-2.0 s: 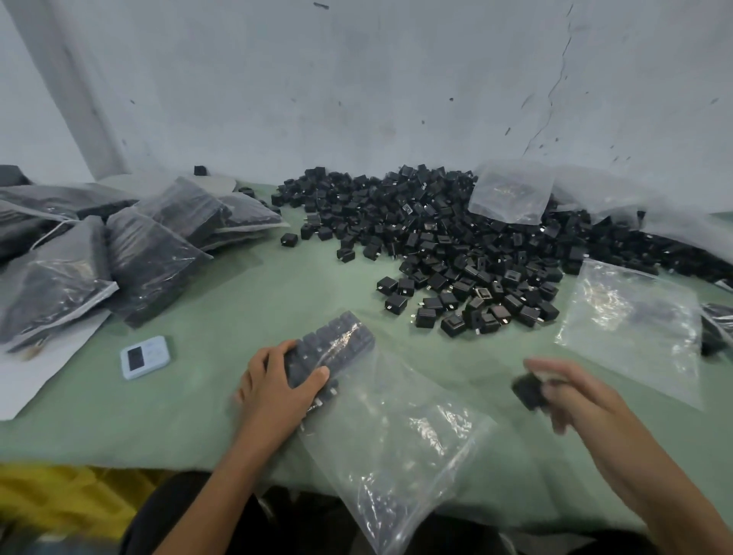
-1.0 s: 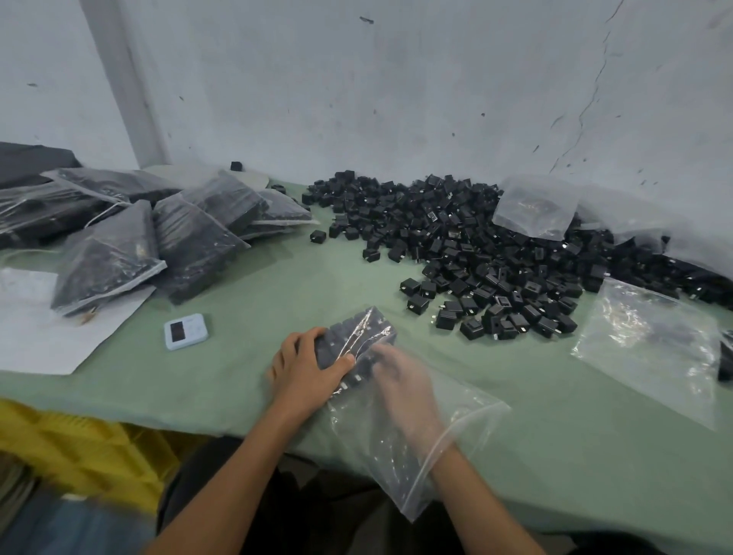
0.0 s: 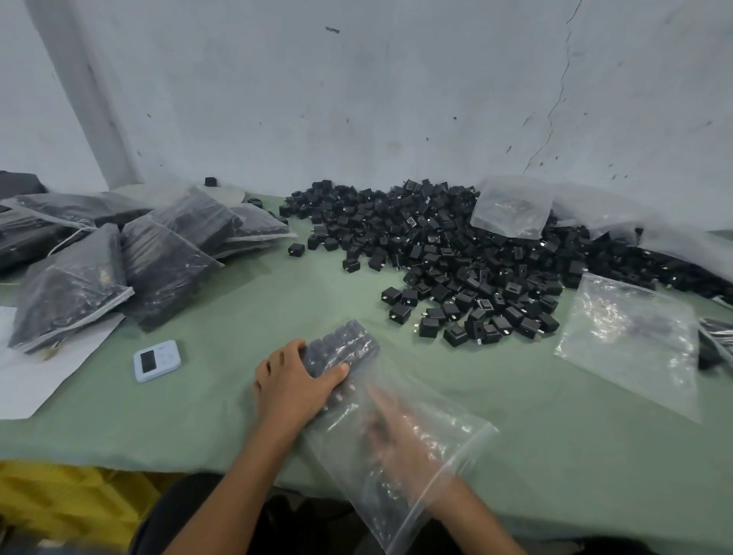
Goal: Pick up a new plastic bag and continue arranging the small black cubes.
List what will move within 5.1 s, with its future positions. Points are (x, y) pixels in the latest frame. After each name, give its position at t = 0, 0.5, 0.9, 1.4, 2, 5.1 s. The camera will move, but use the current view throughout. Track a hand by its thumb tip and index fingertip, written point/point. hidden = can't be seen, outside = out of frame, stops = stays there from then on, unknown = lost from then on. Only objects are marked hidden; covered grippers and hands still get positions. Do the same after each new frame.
clear zip bag with rows of black cubes: (378, 426) (377, 425) (373, 424) (373, 430) (376, 431) (424, 427)
small black cube: (428, 328) (428, 328) (422, 334) (510, 382) (384, 490) hidden
left hand: (343, 362)/(302, 343) (340, 363)/(301, 342) (339, 365)/(303, 345) (340, 365)/(302, 345) (341, 365)/(301, 345) (412, 356)/(375, 328)
right hand: (364, 428)/(359, 415) (456, 335)/(441, 325) (427, 343)/(426, 322) (498, 397)/(497, 368) (412, 468)/(401, 449) (543, 448)/(527, 452)

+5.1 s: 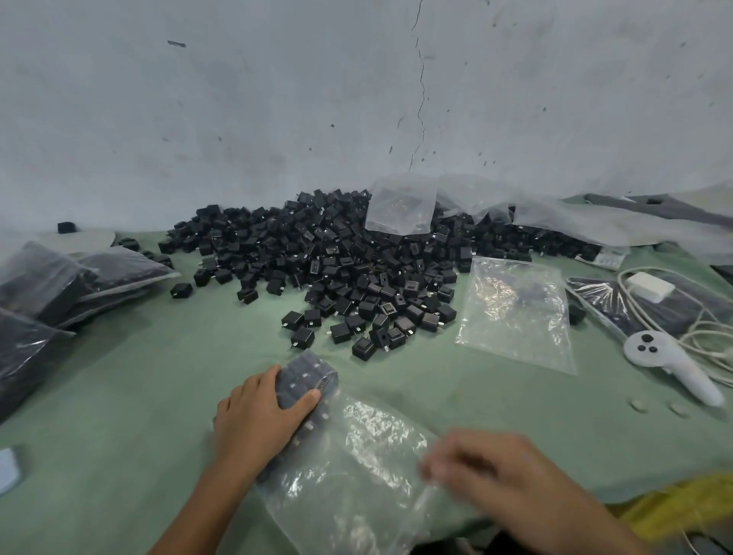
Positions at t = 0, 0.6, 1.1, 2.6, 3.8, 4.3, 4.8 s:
clear zip bag with rows of black cubes: (341, 458) (340, 458) (347, 467) (344, 459) (319, 458) stops
small black cube: (364, 348) (366, 359) (475, 551) (348, 414) hidden hidden hidden
left hand: (314, 386)/(275, 363) (313, 387)/(276, 362) (313, 387)/(277, 365) (314, 387)/(277, 362) (294, 388)/(268, 358) (309, 370)/(275, 360) (307, 371)/(275, 360)
right hand: (424, 472)/(415, 476) (356, 362)/(360, 352) outside/(451, 538) (332, 398)/(325, 393) (301, 418)/(308, 388) unknown

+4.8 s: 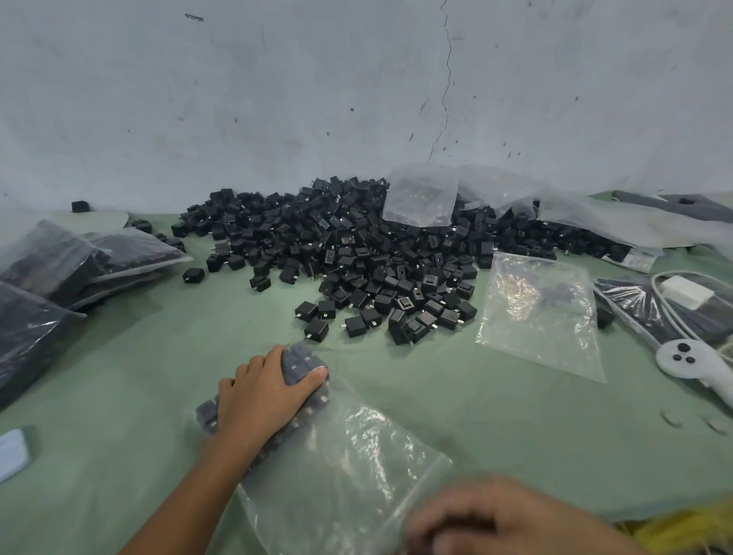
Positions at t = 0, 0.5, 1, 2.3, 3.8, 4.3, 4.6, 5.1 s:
small black cube: (399, 333) (395, 333) (463, 381) (353, 418) hidden hidden hidden hidden
left hand: (321, 365)/(287, 352) (321, 366)/(286, 350) (322, 366)/(284, 349) (324, 367)/(283, 348) (317, 362)/(284, 352) (305, 361)/(284, 355) stops
right hand: (429, 523)/(407, 516) (403, 346)/(392, 332) (468, 380)/(456, 369) (331, 411)/(340, 411) (325, 426)/(346, 385) unknown

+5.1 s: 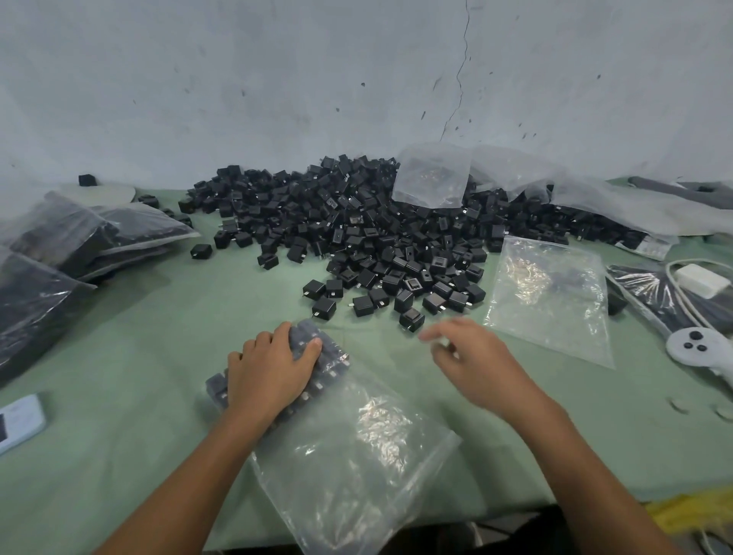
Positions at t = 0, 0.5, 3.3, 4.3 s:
clear zip bag with rows of black cubes: (336, 435) (338, 436) (329, 402) (340, 407)
small black cube: (411, 320) (424, 335) hidden hidden
left hand: (314, 336)/(289, 327) (304, 329)/(289, 307) (267, 383)/(258, 357) (280, 401)/(277, 386)
right hand: (433, 345)/(415, 338) (418, 345)/(414, 324) (369, 468)/(359, 473) (428, 320)/(428, 298)

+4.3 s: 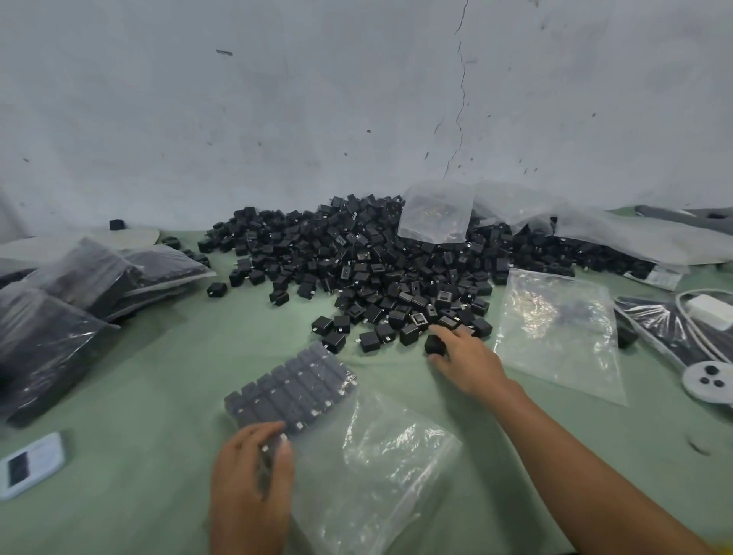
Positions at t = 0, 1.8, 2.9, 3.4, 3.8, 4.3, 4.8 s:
small black cube: (435, 344) hidden (298, 448) hidden hidden hidden hidden
small black cube: (409, 334) (409, 334) (409, 334) (409, 334) (409, 334) (407, 335) (461, 368)
left hand: (285, 440)/(283, 425) (307, 478)/(314, 461) (278, 455)/(271, 422) (295, 426)/(288, 417) (295, 427)/(282, 407) stops
right hand: (433, 355)/(433, 332) (295, 464)/(291, 452) (303, 470)/(302, 457) (295, 459)/(299, 445) (386, 523)/(363, 507) (414, 344)/(399, 318) (452, 372)/(453, 359)

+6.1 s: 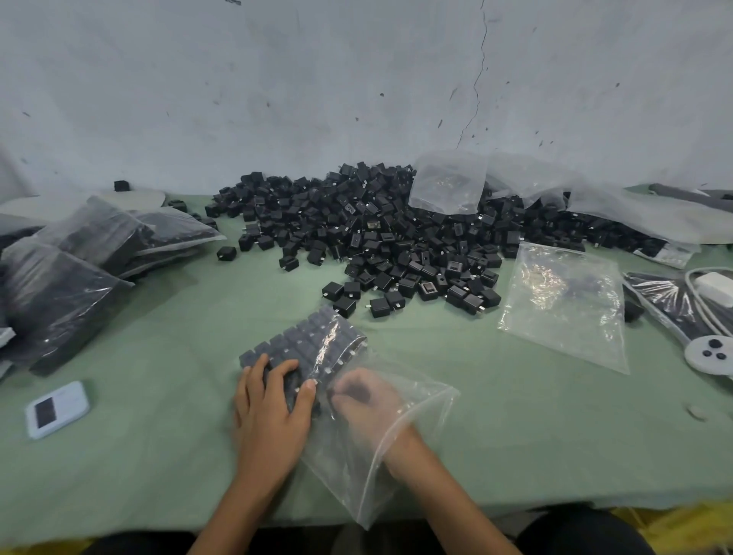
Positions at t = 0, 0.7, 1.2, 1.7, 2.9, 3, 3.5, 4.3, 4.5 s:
small black cube: (379, 307) (379, 307) (379, 307) (379, 307) (485, 452) (449, 474) (351, 384) (341, 382) (341, 383)
left hand: (308, 384)/(298, 365) (295, 380)/(296, 363) (320, 378)/(296, 353) (326, 381)/(295, 352) stops
right hand: (336, 400)/(332, 392) (326, 401)/(319, 391) (343, 392)/(340, 383) (443, 531)/(470, 505) (484, 451)/(452, 434) (441, 481)/(419, 462) (357, 401)/(352, 372) (350, 390)/(343, 372) (353, 386)/(347, 371)

